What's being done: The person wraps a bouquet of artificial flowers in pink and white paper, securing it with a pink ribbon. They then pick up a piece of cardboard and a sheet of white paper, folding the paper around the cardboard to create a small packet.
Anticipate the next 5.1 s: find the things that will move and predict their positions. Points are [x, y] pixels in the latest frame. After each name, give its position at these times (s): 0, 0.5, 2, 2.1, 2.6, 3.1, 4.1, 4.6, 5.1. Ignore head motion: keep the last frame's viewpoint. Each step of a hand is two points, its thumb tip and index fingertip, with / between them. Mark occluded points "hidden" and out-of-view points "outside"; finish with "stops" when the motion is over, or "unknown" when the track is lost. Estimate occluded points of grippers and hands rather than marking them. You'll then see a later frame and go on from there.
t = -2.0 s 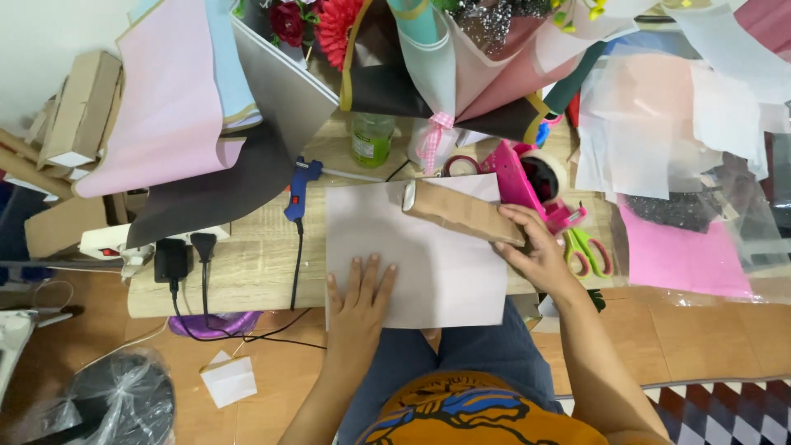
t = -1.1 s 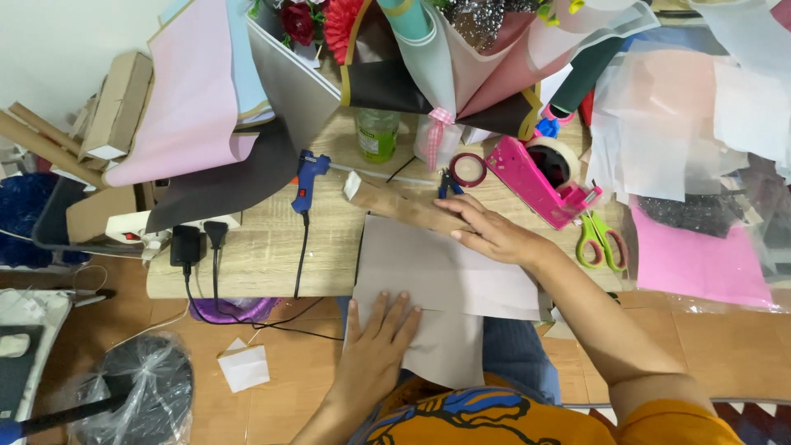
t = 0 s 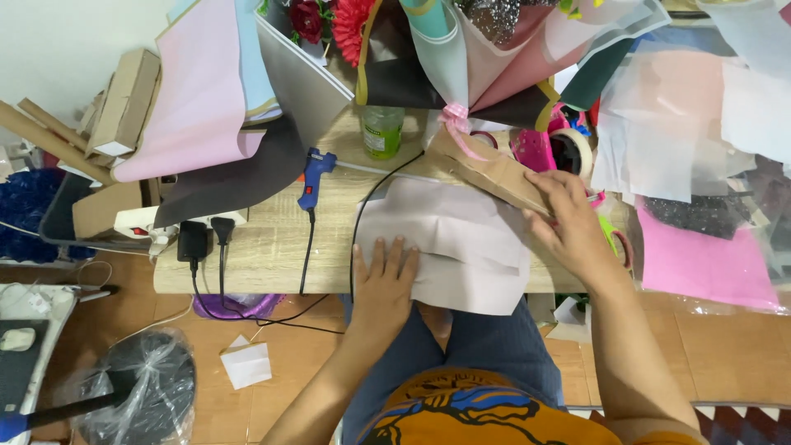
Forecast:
long brown cardboard box: [492, 169] [509, 197] [503, 190] [537, 183] [655, 198] [618, 187] stops
white paper sheet: [442, 220] [435, 230] [416, 204] [429, 199] [438, 197] stops
white paper sheet: [441, 272] [433, 311] [459, 278] [464, 276] [456, 279] [465, 277] [462, 271] [458, 273] [451, 274]
left hand: [404, 286]/[415, 250] [393, 304]/[413, 268] [432, 283]/[429, 252] [424, 279]/[424, 251] [437, 295]/[422, 253] [456, 322]/[430, 249] [415, 232]/[416, 230] [443, 270]/[435, 247] [442, 282]/[434, 251]
right hand: [526, 215]/[526, 177] [532, 250]/[539, 216] [527, 246]/[547, 208] [552, 244]/[575, 207] [635, 251]/[669, 233] [469, 291]/[470, 254] [475, 293]/[468, 256] [488, 275]/[484, 253] [479, 278]/[479, 242]

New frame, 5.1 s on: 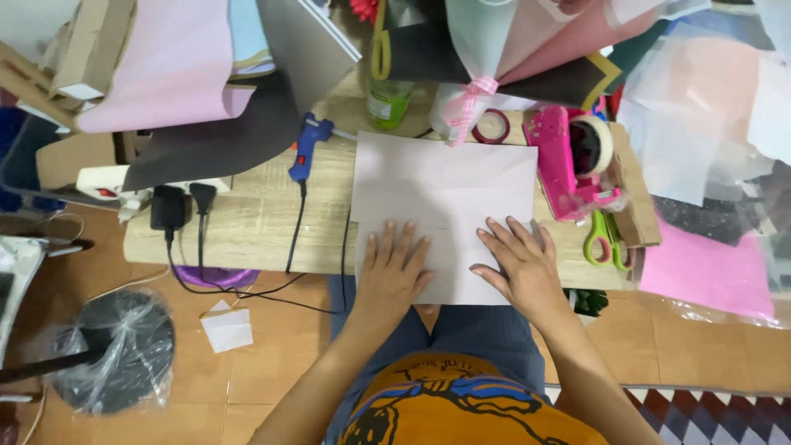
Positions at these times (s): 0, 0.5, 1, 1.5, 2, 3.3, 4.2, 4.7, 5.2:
left hand: [435, 270]/[429, 239] [434, 270]/[428, 240] [432, 271]/[429, 236] [433, 272]/[430, 234] [434, 271]/[429, 235] [458, 274]/[433, 225] [465, 264]/[435, 216] stops
right hand: [474, 270]/[478, 232] [473, 269]/[482, 221] [496, 254]/[516, 217] [507, 253]/[524, 222] [492, 258]/[498, 229] [641, 200]/[641, 194] [603, 176]/[605, 182] [608, 185]/[610, 185] [605, 200]/[607, 205]

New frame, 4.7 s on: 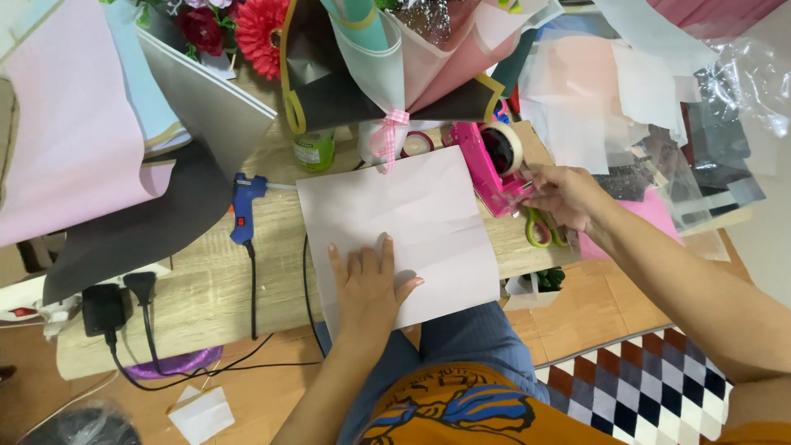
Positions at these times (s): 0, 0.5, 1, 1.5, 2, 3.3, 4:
left hand: [424, 278]/[386, 242] [424, 282]/[385, 244] [424, 289]/[380, 252] [430, 301]/[376, 255] [429, 304]/[378, 259] [425, 301]/[378, 261] [423, 297]/[374, 252]
right hand: [527, 177]/[529, 176] [528, 190]/[532, 194] [531, 195]/[536, 197] [425, 260]/[419, 261] [322, 262]/[312, 273] [331, 260]/[322, 262] [329, 269]/[320, 258]

